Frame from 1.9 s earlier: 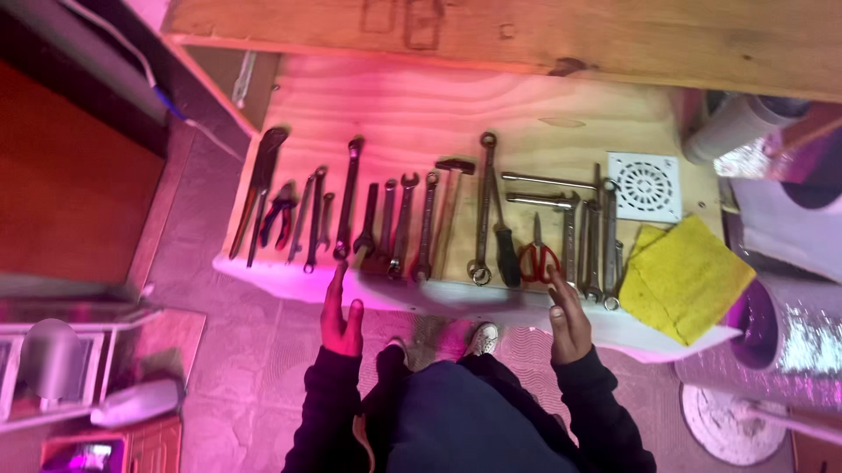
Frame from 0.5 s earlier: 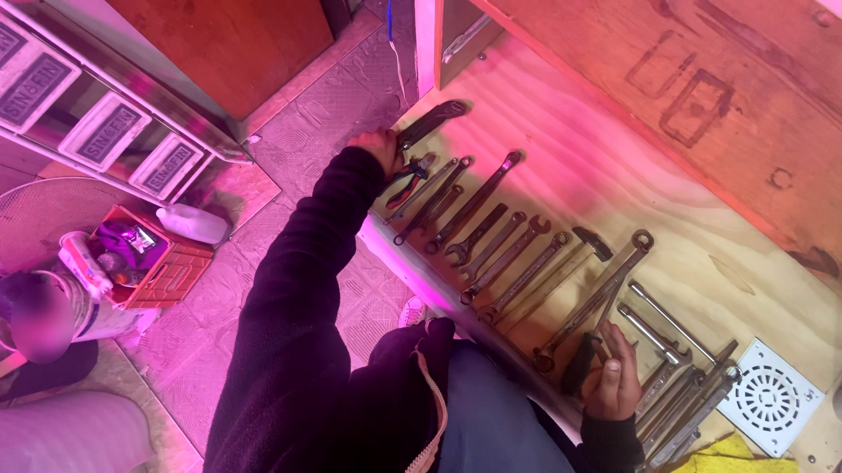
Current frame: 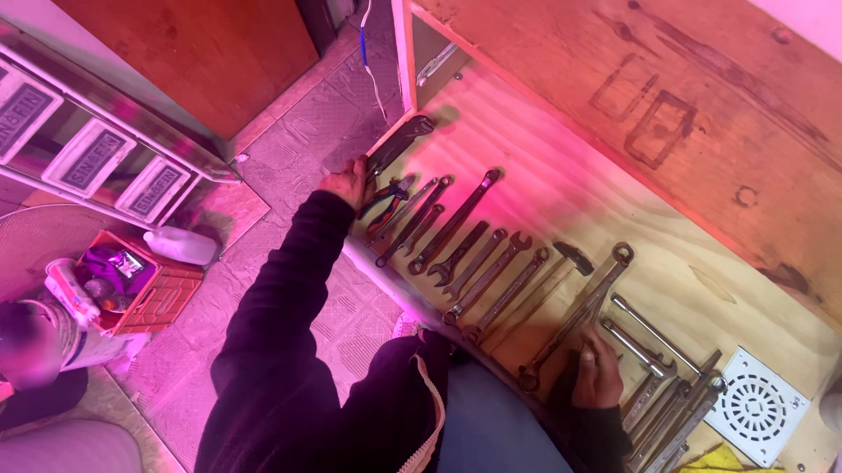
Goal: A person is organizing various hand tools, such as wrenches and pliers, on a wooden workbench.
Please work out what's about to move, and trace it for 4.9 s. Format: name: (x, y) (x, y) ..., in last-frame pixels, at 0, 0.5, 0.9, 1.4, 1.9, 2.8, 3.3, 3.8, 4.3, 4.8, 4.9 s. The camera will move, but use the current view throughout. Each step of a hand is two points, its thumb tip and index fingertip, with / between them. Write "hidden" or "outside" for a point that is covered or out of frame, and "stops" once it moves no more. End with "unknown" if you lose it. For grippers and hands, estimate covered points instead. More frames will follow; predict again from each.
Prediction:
long pipe wrench pliers: (379, 158) (366, 109) outside outside outside stops
red and blue handled pliers: (391, 201) (391, 201) (391, 201) (391, 201) (391, 201) (390, 195) (390, 174) outside outside outside outside
left hand: (377, 181)/(364, 154) (344, 165)/(327, 120) outside outside outside (400, 221)/(385, 183) (388, 189)/(389, 167) outside outside outside outside

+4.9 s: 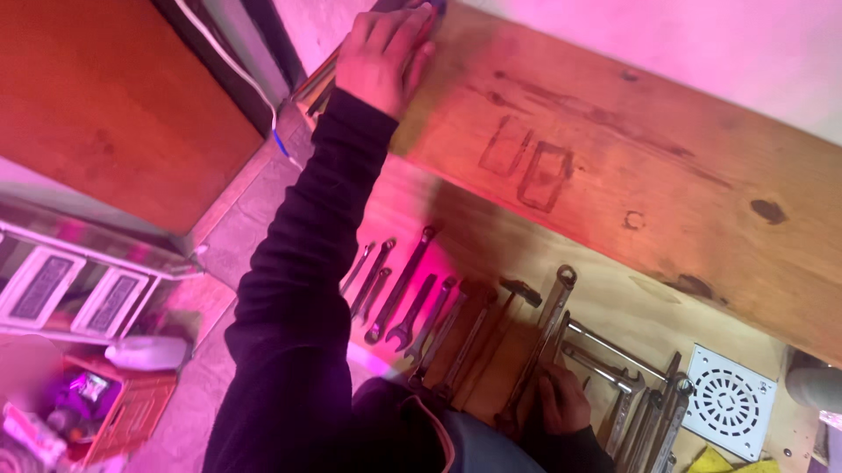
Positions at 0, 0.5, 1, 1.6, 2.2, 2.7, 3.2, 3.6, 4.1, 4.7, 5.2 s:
thin silver wrench: (357, 268) (357, 268) (333, 267) (346, 39) (396, 34) hidden hidden hidden (357, 76) stops
medium dark ring wrench: (370, 281) (370, 281) (370, 281) (370, 281) (370, 281) (370, 281) (363, 276) (360, 272) (322, 241) (439, 22) (448, 20)
left hand: (430, 41)/(427, 8) (351, 291)/(337, 268) (335, 284)/(324, 287) (344, 58)/(334, 48) (382, 55)/(390, 49) (352, 117)/(350, 118) (364, 298)/(350, 290) (362, 285)/(346, 281) (317, 260)/(315, 250) (422, 34)/(417, 29) (429, 38)/(424, 37)

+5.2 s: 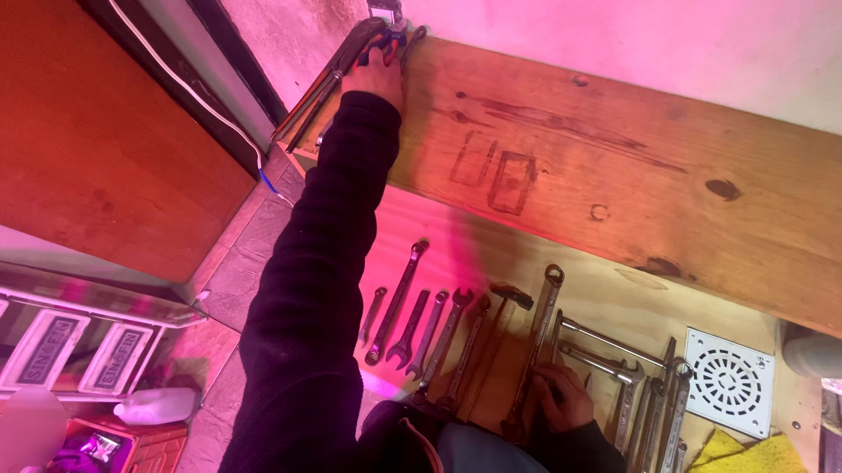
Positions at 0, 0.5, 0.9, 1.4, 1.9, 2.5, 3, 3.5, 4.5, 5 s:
medium dark ring wrench: (404, 55) hidden hidden hidden (373, 85) stops
small combination wrench: (372, 315) (372, 315) (369, 299) (367, 308) (329, 179) (352, 103) (347, 116) stops
long dark ring wrench: (396, 302) (396, 302) (396, 302) (396, 302) (396, 302) (396, 302) (396, 302) (394, 289) (385, 74) (404, 80)
left hand: (395, 71)/(391, 71) (378, 113)/(370, 115) (360, 312)/(352, 293) (361, 322)/(357, 305) (331, 195)/(319, 169) (357, 117)/(350, 99) (343, 170)/(335, 151) (391, 324)/(384, 298) (385, 105)/(380, 81) (399, 88)/(387, 70)

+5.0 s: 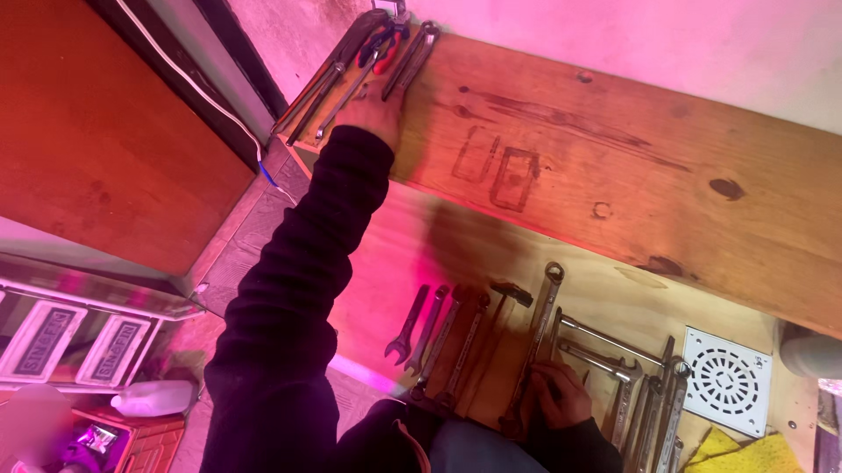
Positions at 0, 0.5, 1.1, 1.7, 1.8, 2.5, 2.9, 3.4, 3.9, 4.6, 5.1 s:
long dark ring wrench: (407, 79) hidden hidden (381, 110) stops
dark single open-end wrench: (409, 325) (409, 325) (408, 318) (394, 303) (384, 259) (426, 95) (422, 93) hidden hidden (427, 84) (427, 84)
short silver combination wrench: (428, 330) (428, 330) (428, 330) (428, 330) (428, 330) (428, 330) (428, 330) (428, 330) (426, 315) (419, 216) (451, 94)

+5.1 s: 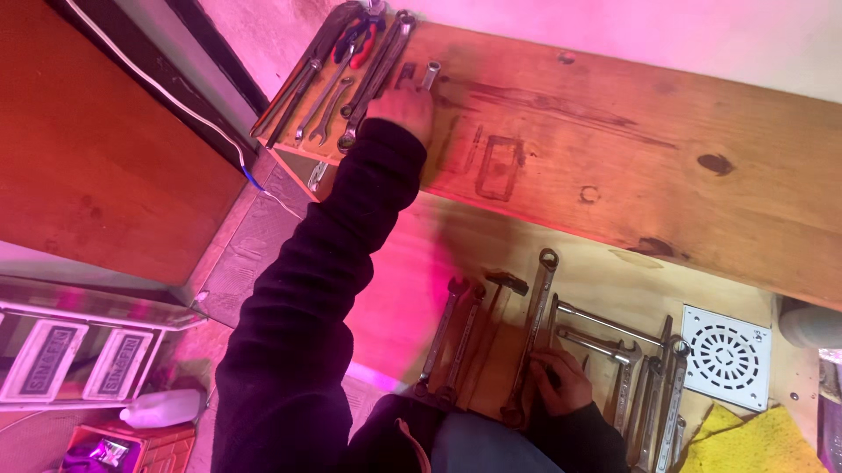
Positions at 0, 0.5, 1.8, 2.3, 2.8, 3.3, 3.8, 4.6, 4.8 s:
short silver combination wrench: (425, 87) (452, 73) stops
large silver combination wrench: (439, 335) (439, 335) (433, 306) (424, 153) (444, 67) (459, 61) stops
long silver combination wrench: (463, 343) (463, 343) (463, 343) (463, 343) (463, 343) (463, 343) (463, 325) (444, 312) (441, 269)
left hand: (415, 100)/(416, 99) (428, 95)/(428, 82) (434, 334)/(436, 300) (425, 189)/(425, 150) (451, 89)/(448, 63) (465, 147)/(462, 140) (470, 331)/(459, 300) (443, 342)/(453, 299) (443, 308)/(450, 246)
right hand: (534, 363)/(531, 354) (534, 362)/(531, 354) (524, 355)/(526, 347) (528, 355)/(527, 347) (534, 353)/(530, 344) (533, 355)/(530, 346) (526, 351)/(526, 344) stops

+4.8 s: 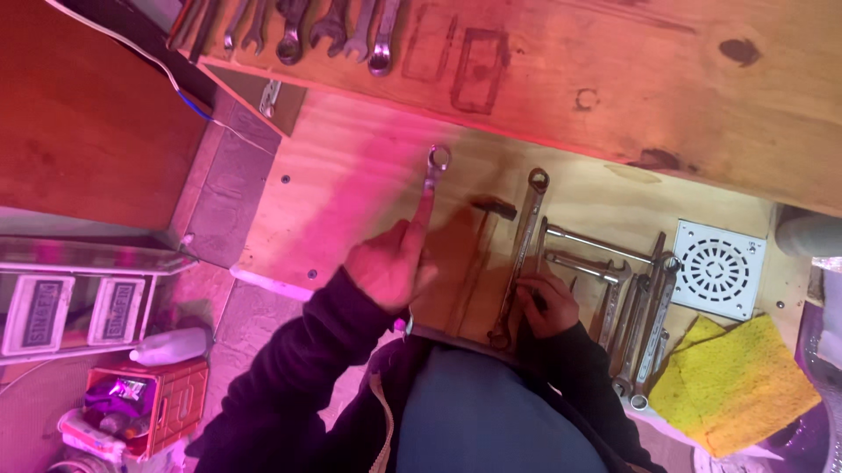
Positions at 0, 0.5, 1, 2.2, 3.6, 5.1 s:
long silver combination wrench: (422, 213) outside outside hidden outside hidden
small wooden-handled hammer: (476, 256) (476, 256) (476, 256) (481, 241) outside hidden
left hand: (426, 257)/(428, 189) outside outside (479, 288)/(471, 244) (468, 2)/outside (448, 280)/(447, 275)
right hand: (515, 288)/(517, 278) (523, 288)/(520, 279) (526, 287)/(522, 279) (519, 280)/(518, 274) (523, 282)/(520, 275) (515, 257)/(528, 217)

